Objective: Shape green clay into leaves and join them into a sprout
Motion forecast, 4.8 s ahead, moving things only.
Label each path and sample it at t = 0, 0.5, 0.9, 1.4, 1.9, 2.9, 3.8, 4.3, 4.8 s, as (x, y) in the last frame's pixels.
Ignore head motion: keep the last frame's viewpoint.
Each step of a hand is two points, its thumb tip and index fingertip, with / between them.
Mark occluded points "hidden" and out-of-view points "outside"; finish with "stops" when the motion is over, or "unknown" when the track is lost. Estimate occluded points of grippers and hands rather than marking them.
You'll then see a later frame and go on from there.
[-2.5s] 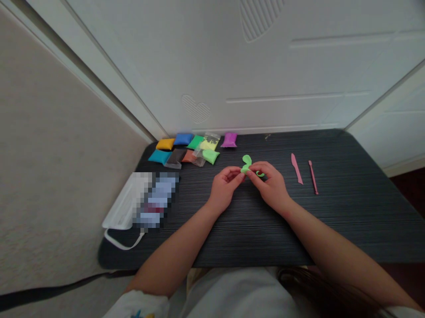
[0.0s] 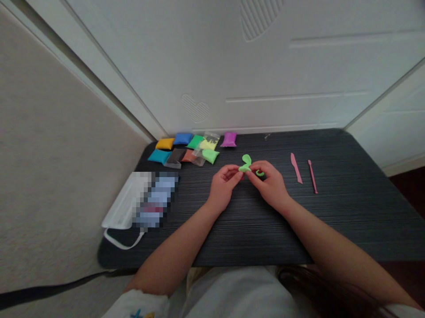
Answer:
light green clay leaf: (244, 169) (247, 171) (246, 171) (245, 170) (244, 170) (247, 174) (248, 175) (249, 176) (245, 177)
left hand: (242, 174)/(240, 169) (245, 174)/(247, 171) (246, 176)/(248, 173) (242, 173)/(248, 171) (237, 170)/(246, 168) (242, 173)/(247, 172) (244, 175)/(247, 173) (243, 176)/(247, 173) (248, 182)/(249, 173)
right hand: (249, 173)/(249, 172) (250, 172)/(246, 168) (251, 171)/(249, 164) (250, 174)/(246, 170) (252, 174)/(247, 168) (249, 177)/(244, 172) (248, 178)/(243, 172) (248, 178)/(243, 173) (249, 181)/(243, 178)

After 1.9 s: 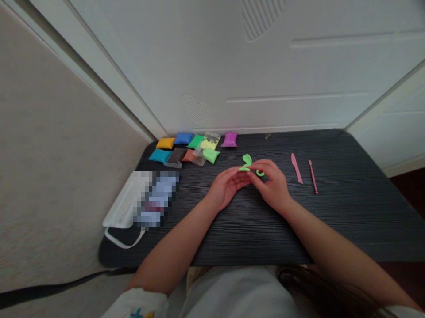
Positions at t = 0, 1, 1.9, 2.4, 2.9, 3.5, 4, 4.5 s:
left hand: (238, 170)/(246, 168) (243, 173)/(248, 172) (244, 175)/(247, 173) (244, 175)/(248, 173) (248, 182)/(250, 173) (240, 174)/(247, 171) (251, 183)/(253, 177) (242, 175)/(249, 175)
right hand: (252, 174)/(248, 168) (249, 177)/(244, 171) (249, 178)/(244, 171) (249, 178)/(244, 172) (249, 180)/(243, 178) (250, 177)/(246, 173) stops

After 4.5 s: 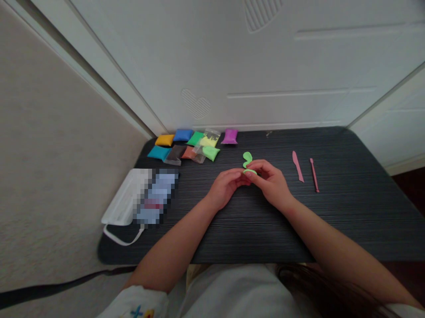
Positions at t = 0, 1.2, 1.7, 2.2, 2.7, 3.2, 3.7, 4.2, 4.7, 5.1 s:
light green clay leaf: (250, 171) (238, 178) (239, 181) (234, 183) stops
left hand: (242, 173)/(249, 173) (215, 149)/(251, 148) (220, 152)/(247, 153) (215, 154)/(244, 156) (215, 154)/(244, 164) (214, 154)/(245, 169) (214, 153)/(244, 167) (216, 152)/(253, 164) (214, 154)/(249, 171) (218, 153)/(250, 173)
right hand: (248, 175)/(247, 171) (239, 181)/(247, 169) (241, 177)/(237, 170) (236, 179)/(230, 174) (234, 181)/(227, 176) (234, 182)/(230, 175) (234, 182)/(228, 174) (234, 183)/(228, 176) (235, 184)/(230, 174) (235, 185)/(232, 174)

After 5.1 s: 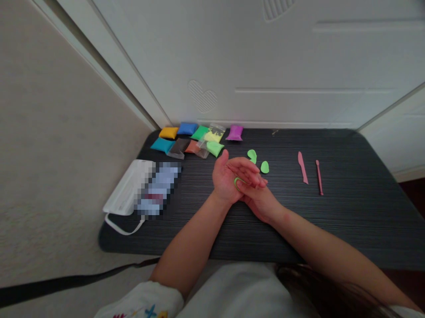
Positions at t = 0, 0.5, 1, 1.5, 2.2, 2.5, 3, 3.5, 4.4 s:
light green clay leaf: (238, 182) (237, 183) (238, 184) (237, 184) (237, 184) (235, 182) (239, 176) (259, 159) (261, 159)
left hand: (224, 148)/(256, 171) (222, 148)/(250, 165) (224, 149)/(255, 167) (223, 148)/(255, 168) (223, 148)/(255, 172) (221, 147)/(249, 163) (216, 145)/(246, 139) (254, 160)/(254, 155) (257, 162)/(257, 159)
right hand: (238, 183)/(236, 171) (241, 181)/(236, 175) (240, 181)/(235, 175) (238, 182)/(234, 173) (236, 183)/(235, 175) (239, 181)/(234, 172) (240, 184)/(240, 173) (262, 167)/(260, 154) (264, 162)/(260, 158)

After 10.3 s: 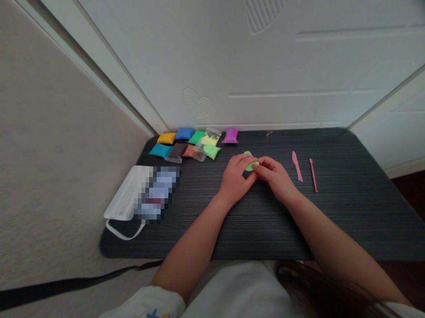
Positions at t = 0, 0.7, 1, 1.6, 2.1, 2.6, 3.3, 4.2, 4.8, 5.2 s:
right hand: (255, 166)/(254, 168) (262, 160)/(261, 156) (260, 162)/(260, 157) (259, 164)/(260, 155) (258, 165)/(259, 156) (258, 165)/(259, 156) (257, 166)/(258, 157) (259, 165)/(260, 155) stops

